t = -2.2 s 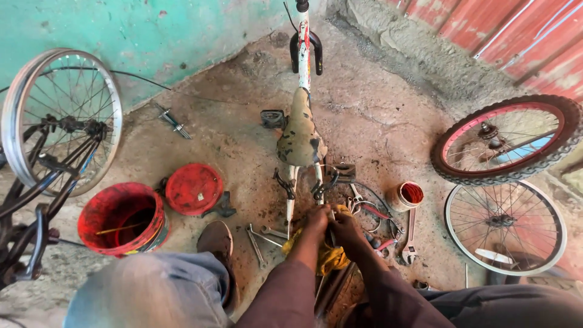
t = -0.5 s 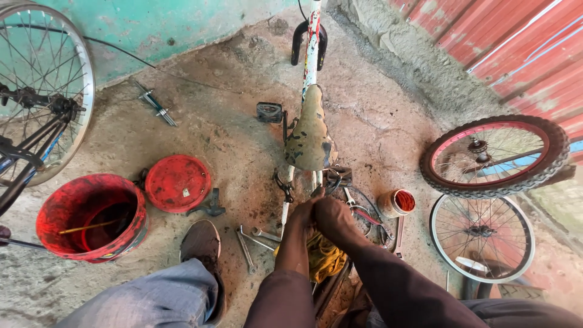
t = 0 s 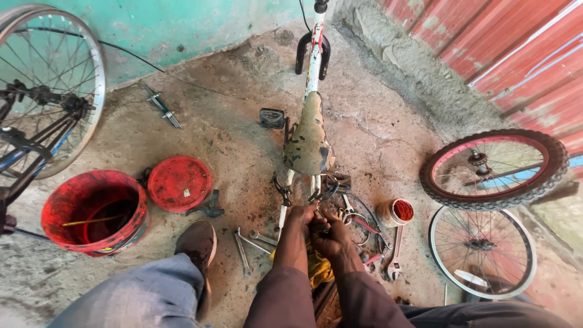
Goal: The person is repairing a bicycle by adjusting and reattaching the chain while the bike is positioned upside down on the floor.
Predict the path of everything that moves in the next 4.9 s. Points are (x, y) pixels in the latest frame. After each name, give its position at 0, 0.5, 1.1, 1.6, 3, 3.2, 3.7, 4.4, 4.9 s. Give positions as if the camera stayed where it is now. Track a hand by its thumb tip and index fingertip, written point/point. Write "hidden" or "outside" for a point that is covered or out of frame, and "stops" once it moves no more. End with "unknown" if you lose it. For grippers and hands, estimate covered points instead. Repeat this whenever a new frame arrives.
small silver wrench: (318, 215) (319, 216) (318, 219) (318, 221) (320, 230) (319, 230) (318, 231) (320, 212) (319, 220)
left hand: (327, 200)/(325, 211) (316, 202)/(312, 214) (322, 205)/(317, 215) (322, 204)/(317, 214) (321, 208)/(317, 218) (322, 208)/(316, 218) (321, 207)/(319, 216) stops
right hand: (324, 209)/(320, 213) (320, 213)/(325, 219) (310, 220)/(318, 220) (318, 206)/(319, 212) (321, 217)/(317, 224) (319, 218)/(317, 224) (319, 216)/(316, 221) (315, 207)/(315, 217) (316, 209)/(321, 226)

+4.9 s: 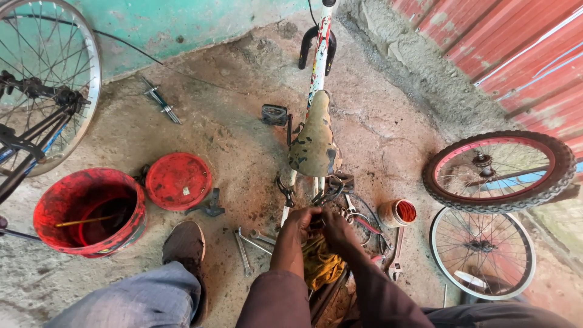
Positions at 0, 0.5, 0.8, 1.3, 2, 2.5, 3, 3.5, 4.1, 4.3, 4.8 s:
small silver wrench: (320, 225) (320, 234) (320, 235) (319, 227) (317, 214) (320, 220) (324, 226) (328, 232) (318, 220) (315, 216) (327, 228)
left hand: (323, 209)/(320, 218) (321, 208)/(319, 217) (320, 208)/(318, 215) (315, 207)/(308, 212) (323, 211)/(323, 218) (320, 202)/(321, 211) (319, 198)/(322, 209) (321, 196)/(323, 208) (313, 205)/(315, 208) (314, 204)/(317, 208) (317, 206)/(321, 212)
right hand: (317, 215)/(321, 232) (324, 215)/(315, 224) (323, 214)/(318, 223) (322, 206)/(323, 211) (323, 222)/(322, 226) (322, 203)/(319, 209) (315, 211)/(321, 207) (317, 212)/(321, 216) (317, 214)/(323, 212) (310, 223)/(319, 223) (327, 202)/(329, 209)

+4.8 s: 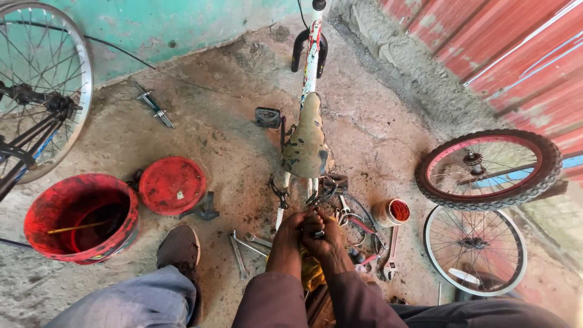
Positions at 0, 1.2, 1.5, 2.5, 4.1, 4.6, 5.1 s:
white paint-splattered bicycle frame with saddle: (308, 134) (307, 136) (307, 136) (302, 138) (307, 137) (306, 141) (293, 139)
small silver wrench: (319, 232) hidden hidden hidden (313, 218) (372, 221) (399, 207)
black brake arm: (322, 193) (322, 193) (322, 193) (319, 195) (321, 196) (321, 201) (311, 200)
left hand: (310, 210)/(314, 216) (317, 204)/(321, 213) (316, 204)/(320, 213) (308, 208)/(312, 216) (318, 211)/(305, 218) (314, 219)/(300, 218) (300, 222)/(294, 224)
right hand: (319, 207)/(320, 214) (305, 214)/(313, 222) (310, 219)/(313, 224) (300, 217)/(306, 216) (307, 237)/(316, 237) (370, 234)/(373, 226) (401, 220)/(401, 210)

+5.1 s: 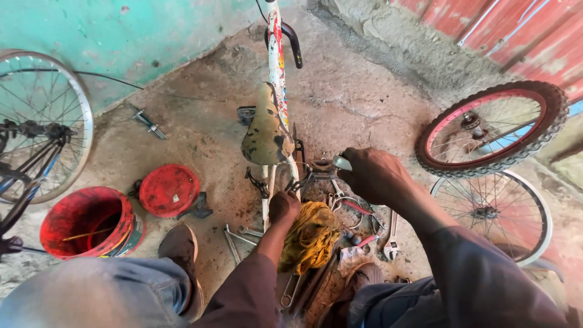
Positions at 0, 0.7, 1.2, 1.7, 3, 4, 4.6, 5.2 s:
small silver wrench: (342, 163) (361, 163) (352, 164) (343, 173) hidden hidden hidden hidden
left hand: (291, 200)/(287, 203) (277, 192)/(274, 199) (289, 194)/(283, 195) (288, 194)/(280, 194) (289, 185)/(283, 192) (298, 189)/(288, 188) (295, 193)/(288, 201) (287, 204)/(290, 209)
right hand: (341, 174)/(348, 166) (360, 178)/(367, 171) (353, 177)/(361, 171) (352, 188)/(360, 185) (357, 217)/(355, 222) (298, 213)/(297, 220) (309, 208)/(303, 214) (300, 177)/(298, 185)

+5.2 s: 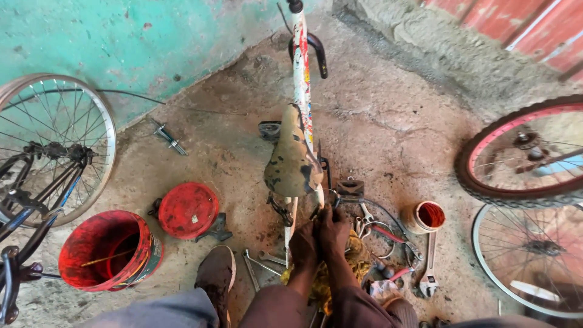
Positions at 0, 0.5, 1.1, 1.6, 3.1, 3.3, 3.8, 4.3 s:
left hand: (310, 232)/(314, 238) (315, 224)/(317, 229) (315, 228)/(311, 225) (310, 226)/(306, 236) (302, 232)/(316, 224) (313, 224)/(308, 232) (307, 225)/(311, 232) (299, 228)/(301, 240)
right hand: (326, 206)/(322, 214) (332, 207)/(325, 216) (333, 211)/(325, 220) (331, 222)/(327, 229) (329, 228)/(323, 233) stops

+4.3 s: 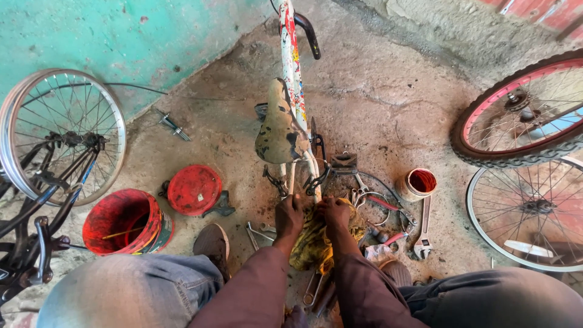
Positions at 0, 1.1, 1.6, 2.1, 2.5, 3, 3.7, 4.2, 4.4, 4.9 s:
black brake arm: (317, 180) (325, 177) (319, 179) (325, 184) (327, 183) (290, 218) (302, 198) (296, 204) (300, 206) (298, 195)
left hand: (296, 195)/(299, 206) (319, 186)/(310, 182) (318, 193)/(301, 186) (313, 183)/(318, 192) (332, 190)/(318, 184) (286, 205)/(293, 207) (302, 196)/(305, 195) (282, 189)/(301, 195) (281, 191)/(306, 190) (280, 183)/(303, 187)
right hand: (327, 196)/(324, 199) (318, 211)/(322, 207) (325, 204)/(322, 203) (319, 205)/(317, 205) (315, 212)/(319, 207) (317, 197)/(320, 198) (309, 219)/(304, 209) (338, 237)/(346, 239) (333, 228)/(339, 229) (322, 214)/(326, 216)

